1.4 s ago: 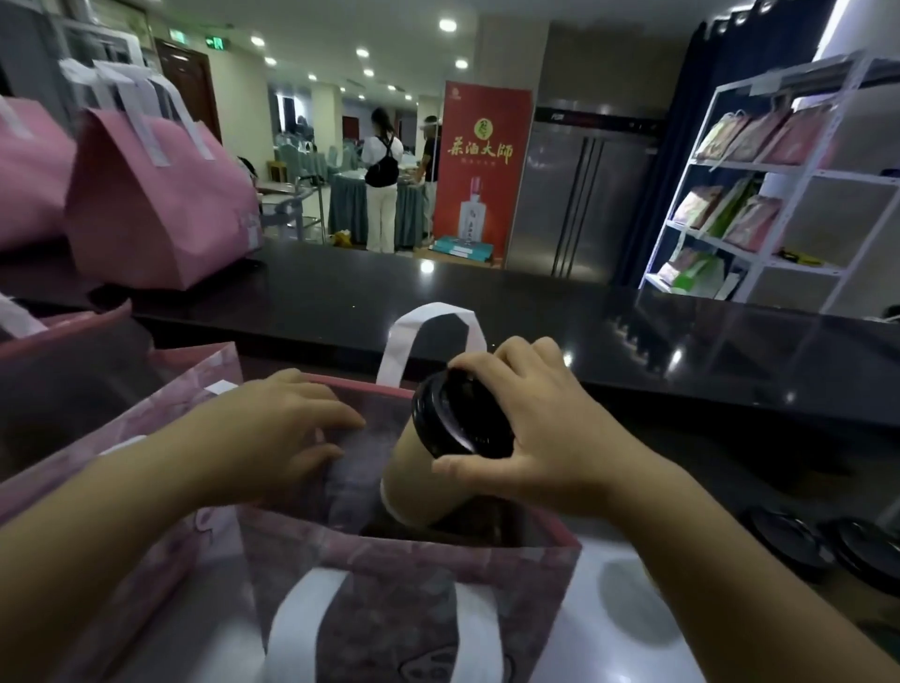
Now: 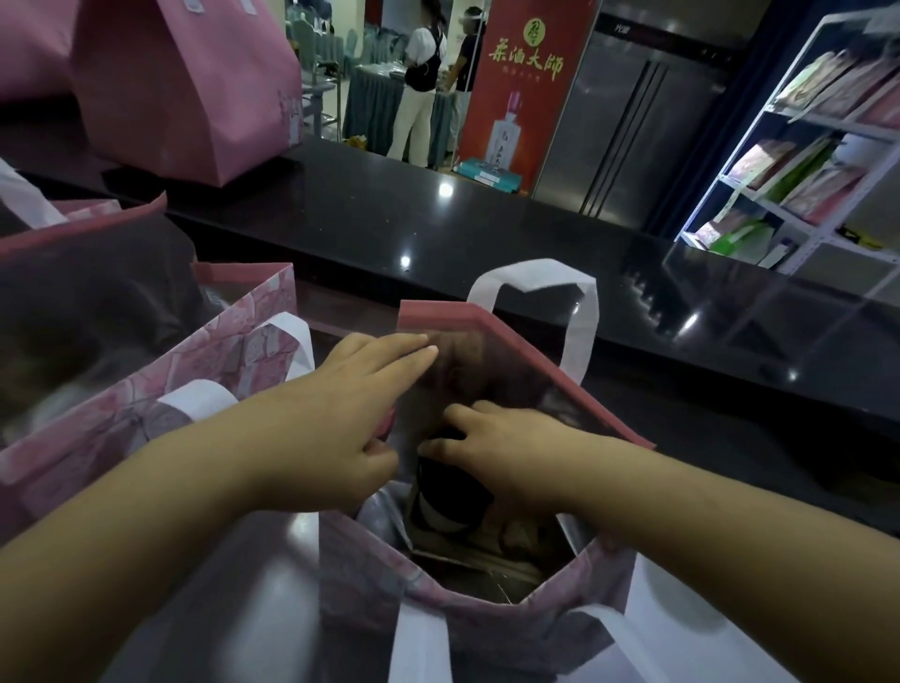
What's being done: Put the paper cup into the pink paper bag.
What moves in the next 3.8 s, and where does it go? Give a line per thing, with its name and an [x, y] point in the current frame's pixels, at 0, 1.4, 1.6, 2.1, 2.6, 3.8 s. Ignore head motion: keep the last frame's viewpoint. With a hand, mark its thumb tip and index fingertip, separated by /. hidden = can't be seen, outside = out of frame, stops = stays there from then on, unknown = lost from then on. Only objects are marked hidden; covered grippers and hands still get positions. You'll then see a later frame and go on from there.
brown paper cup with black lid: [810, 595] [810, 595] [810, 595] [788, 559] [774, 531] [550, 485]
pink cat-print bag with white handles: [471, 577] [486, 561] [476, 538] [476, 538] [476, 538] [482, 572]
left hand: [387, 442]/[450, 332] [440, 400]/[451, 347] [582, 403]/[587, 373] [881, 535]/[839, 479] [862, 539]/[807, 487] [434, 530]/[479, 343]
right hand: [482, 510]/[414, 436] [510, 443]/[469, 389] [678, 414]/[658, 363] [782, 556]/[751, 480] [759, 545]/[734, 453] [538, 538]/[489, 407]

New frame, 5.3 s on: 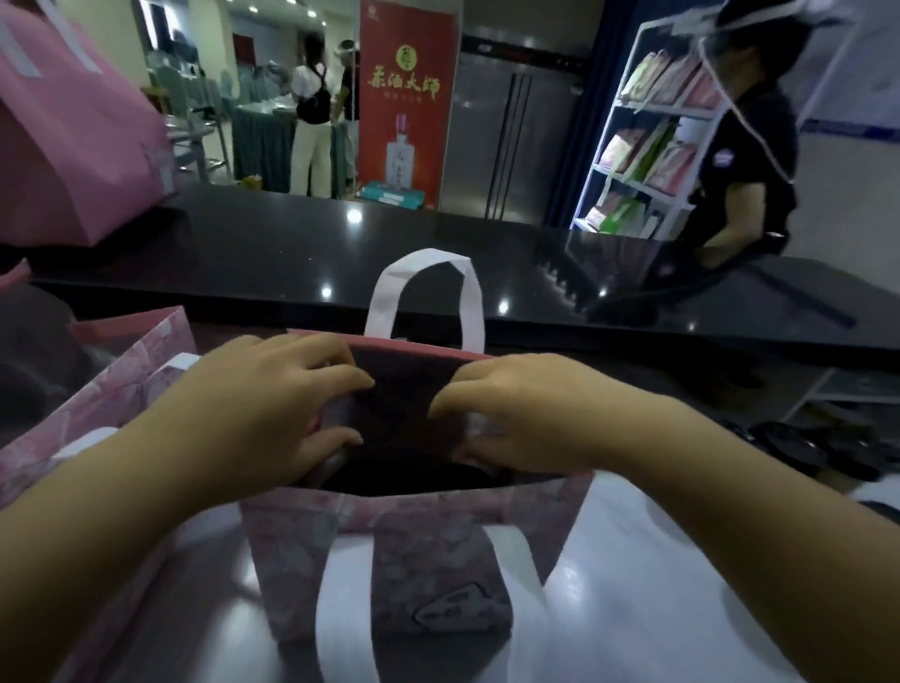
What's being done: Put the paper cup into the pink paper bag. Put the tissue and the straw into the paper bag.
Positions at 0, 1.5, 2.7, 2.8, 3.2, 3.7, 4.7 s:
left hand: [350, 454]/[362, 394] outside outside outside outside outside outside
right hand: [450, 445]/[418, 404] outside outside outside outside outside outside

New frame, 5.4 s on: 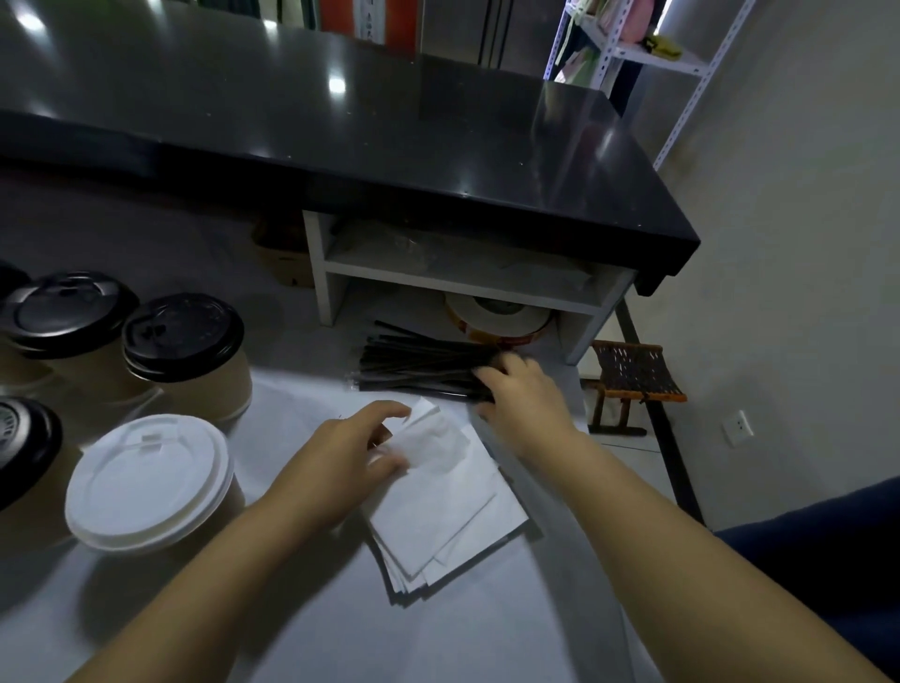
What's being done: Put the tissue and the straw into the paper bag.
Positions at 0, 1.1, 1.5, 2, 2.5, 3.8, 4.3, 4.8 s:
white tissue: [429, 486] [417, 481] [295, 362] outside hidden outside outside hidden
black wrapped straws: [429, 366] [454, 370] [361, 263] outside hidden hidden hidden hidden
left hand: [411, 459]/[414, 409] [395, 458]/[392, 450] [234, 344]/[238, 331] unknown
right hand: [480, 397]/[474, 363] [532, 386]/[514, 375] [468, 288]/[449, 288] outside unknown

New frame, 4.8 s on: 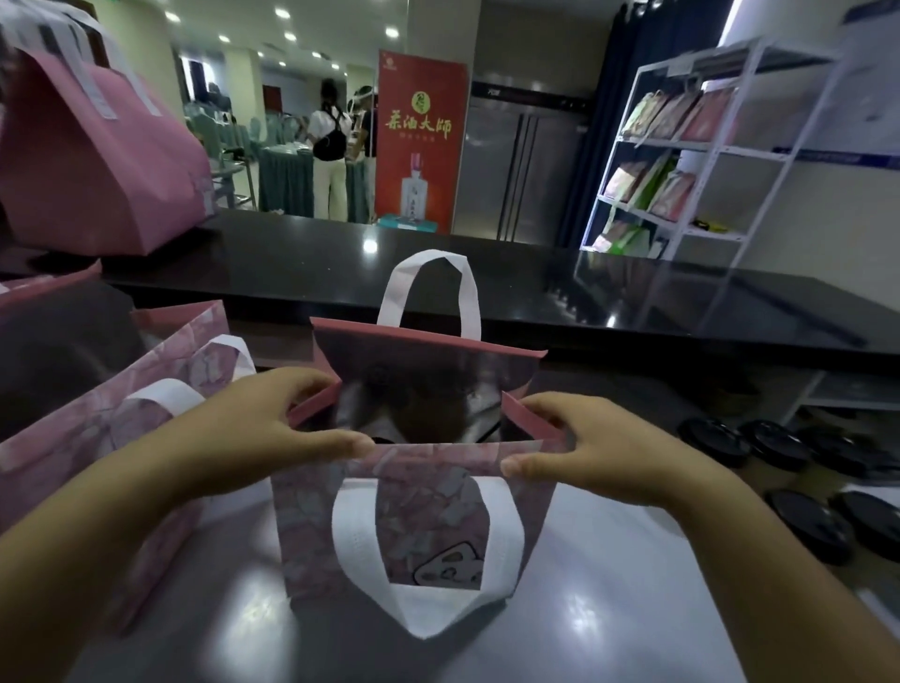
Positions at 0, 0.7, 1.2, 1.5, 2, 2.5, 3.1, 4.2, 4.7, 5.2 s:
left hand: [369, 450]/[371, 400] [351, 435]/[366, 401] [337, 415]/[359, 394] [339, 410]/[367, 398] [334, 426]/[362, 374] [333, 440]/[292, 373] [325, 466]/[328, 433] [338, 432]/[368, 423] [348, 424]/[374, 415] [332, 429]/[360, 386]
right hand: [495, 464]/[495, 418] [502, 433]/[492, 421] [501, 416]/[500, 408] [498, 428]/[481, 398] [503, 411]/[487, 389] [522, 467]/[577, 401] [522, 504]/[527, 472] [517, 447]/[502, 431] [527, 436]/[505, 424] [512, 429]/[517, 402]

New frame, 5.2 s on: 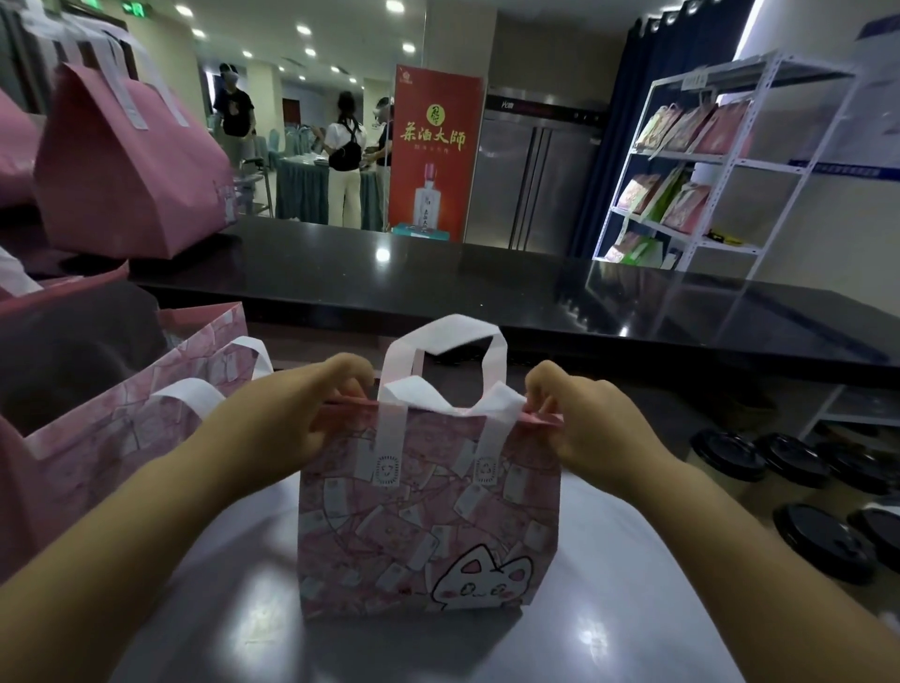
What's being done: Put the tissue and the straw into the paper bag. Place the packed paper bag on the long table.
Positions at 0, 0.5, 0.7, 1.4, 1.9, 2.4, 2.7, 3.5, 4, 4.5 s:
pink cat-print bag with white handles: [429, 507] [431, 515] [431, 521] [432, 519] [421, 513] [406, 396] [414, 311] [374, 269] [344, 261] [289, 244]
left hand: [345, 428]/[373, 386] [360, 439]/[368, 434] [391, 424]/[401, 391] [384, 420]/[384, 407] [336, 421]/[369, 407] [300, 272]/[341, 237] [280, 131]/[289, 96] [331, 225]/[328, 166] [265, 205]/[256, 194] [191, 183]/[178, 177]
right hand: [522, 433]/[527, 407] [521, 443]/[505, 430] [495, 426]/[494, 404] [486, 428]/[497, 414] [537, 437]/[518, 429] [550, 283]/[542, 275] [536, 134]/[535, 125] [361, 144]/[367, 136] [349, 220]/[350, 207] [281, 203]/[288, 192]

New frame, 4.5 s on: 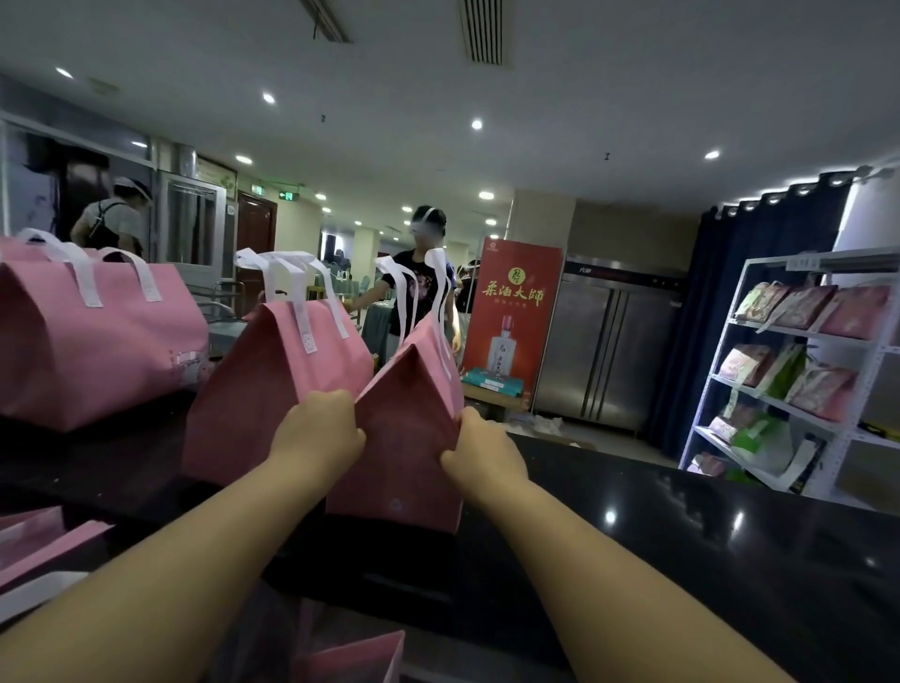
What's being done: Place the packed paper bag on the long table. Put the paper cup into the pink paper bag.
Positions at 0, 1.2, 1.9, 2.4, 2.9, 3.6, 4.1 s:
pink cat-print bag with white handles: [401, 430] [381, 385] stops
pink cat-print bag with white handles: [337, 662] outside outside outside outside stops
left hand: [353, 423]/[340, 414] outside outside outside unknown
right hand: [449, 451]/[456, 433] outside outside outside unknown

